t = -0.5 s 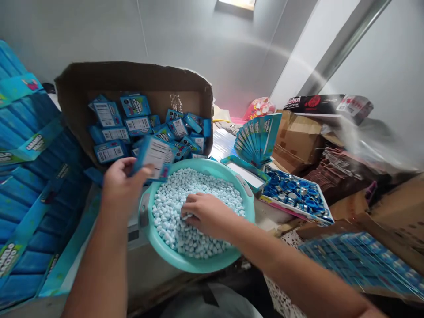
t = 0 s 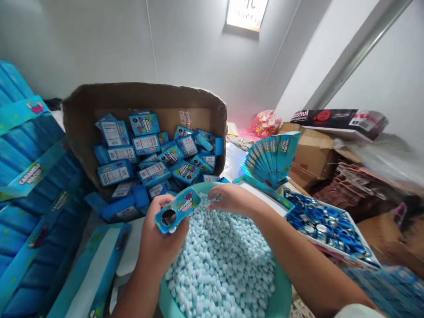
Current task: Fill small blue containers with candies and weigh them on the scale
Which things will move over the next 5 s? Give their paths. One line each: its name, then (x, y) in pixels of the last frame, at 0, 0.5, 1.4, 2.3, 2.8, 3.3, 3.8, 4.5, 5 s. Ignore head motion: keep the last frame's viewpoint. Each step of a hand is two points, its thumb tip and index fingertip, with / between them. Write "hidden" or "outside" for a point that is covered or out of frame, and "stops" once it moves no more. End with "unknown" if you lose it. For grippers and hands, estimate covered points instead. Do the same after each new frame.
small blue candy container: (178, 210) (188, 203) (198, 210) (201, 220) (202, 219) (201, 218) stops
handful of pale blue candies: hidden hidden (223, 215) (203, 199) (206, 200) (207, 204) (201, 215) (200, 216) hidden
left hand: (188, 213)/(176, 202) (198, 213)/(187, 192) (203, 221)/(202, 199) (207, 227)/(205, 207) (208, 226)/(206, 209) stops
right hand: (206, 212)/(207, 203) (213, 273)/(203, 219) (210, 233)/(212, 220) (195, 185)/(206, 186) (200, 183)/(207, 190) (205, 180)/(203, 198) (202, 181)/(204, 201) (207, 180)/(203, 195) (202, 205)/(211, 208)

